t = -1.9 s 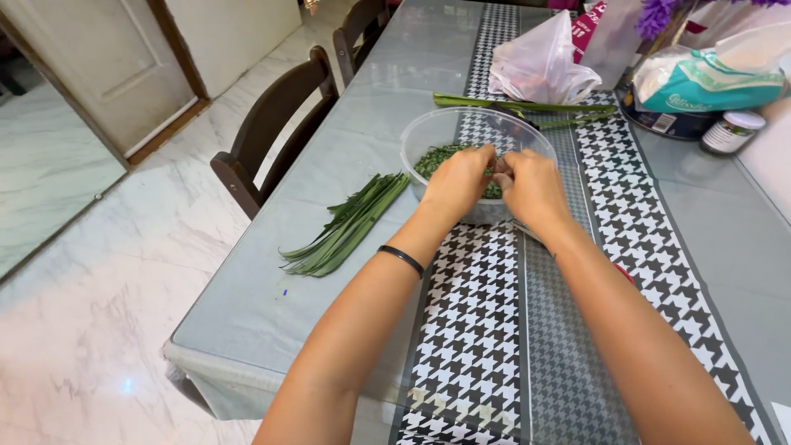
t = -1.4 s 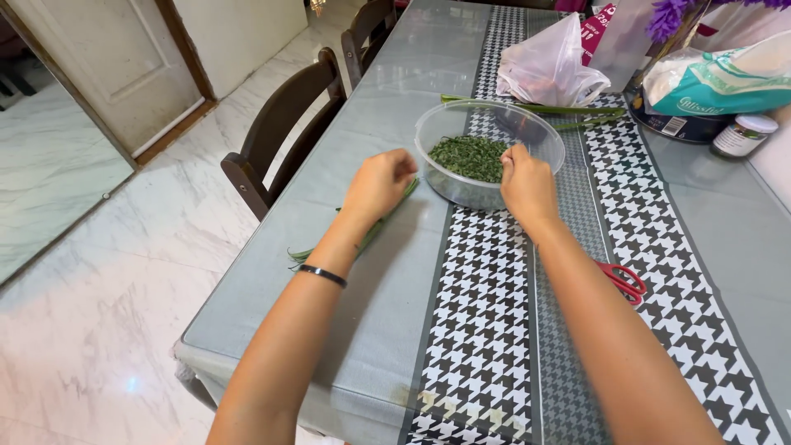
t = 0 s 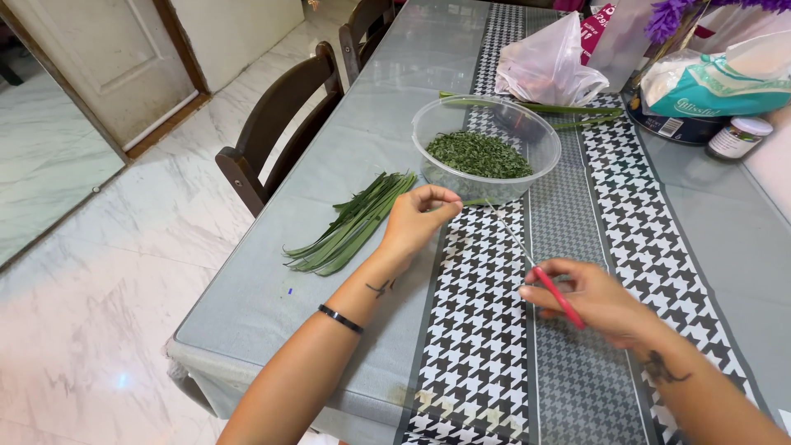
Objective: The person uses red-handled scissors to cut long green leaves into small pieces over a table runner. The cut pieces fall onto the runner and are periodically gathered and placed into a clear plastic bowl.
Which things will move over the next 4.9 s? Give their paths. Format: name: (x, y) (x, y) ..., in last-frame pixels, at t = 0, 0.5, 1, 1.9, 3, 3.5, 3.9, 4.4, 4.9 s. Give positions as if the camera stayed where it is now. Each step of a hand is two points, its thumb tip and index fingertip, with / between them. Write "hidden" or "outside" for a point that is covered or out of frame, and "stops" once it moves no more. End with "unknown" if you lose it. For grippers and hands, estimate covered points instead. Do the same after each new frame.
red-handled scissors: (534, 267) (505, 264) (513, 264) stops
small green leaf strip: (471, 203) (473, 229) (478, 231) (484, 230) (490, 225) stops
left hand: (458, 206)/(457, 202) (464, 224)/(456, 216) (473, 231)/(459, 222) (478, 226)/(468, 217) stops
right hand: (520, 292)/(527, 288) (490, 278)/(491, 292) (495, 280)/(498, 296) (491, 285)/(496, 293) (495, 283)/(496, 293) (496, 285)/(496, 294) (494, 288)/(494, 295) (489, 293)/(494, 299) (493, 287)/(497, 295)

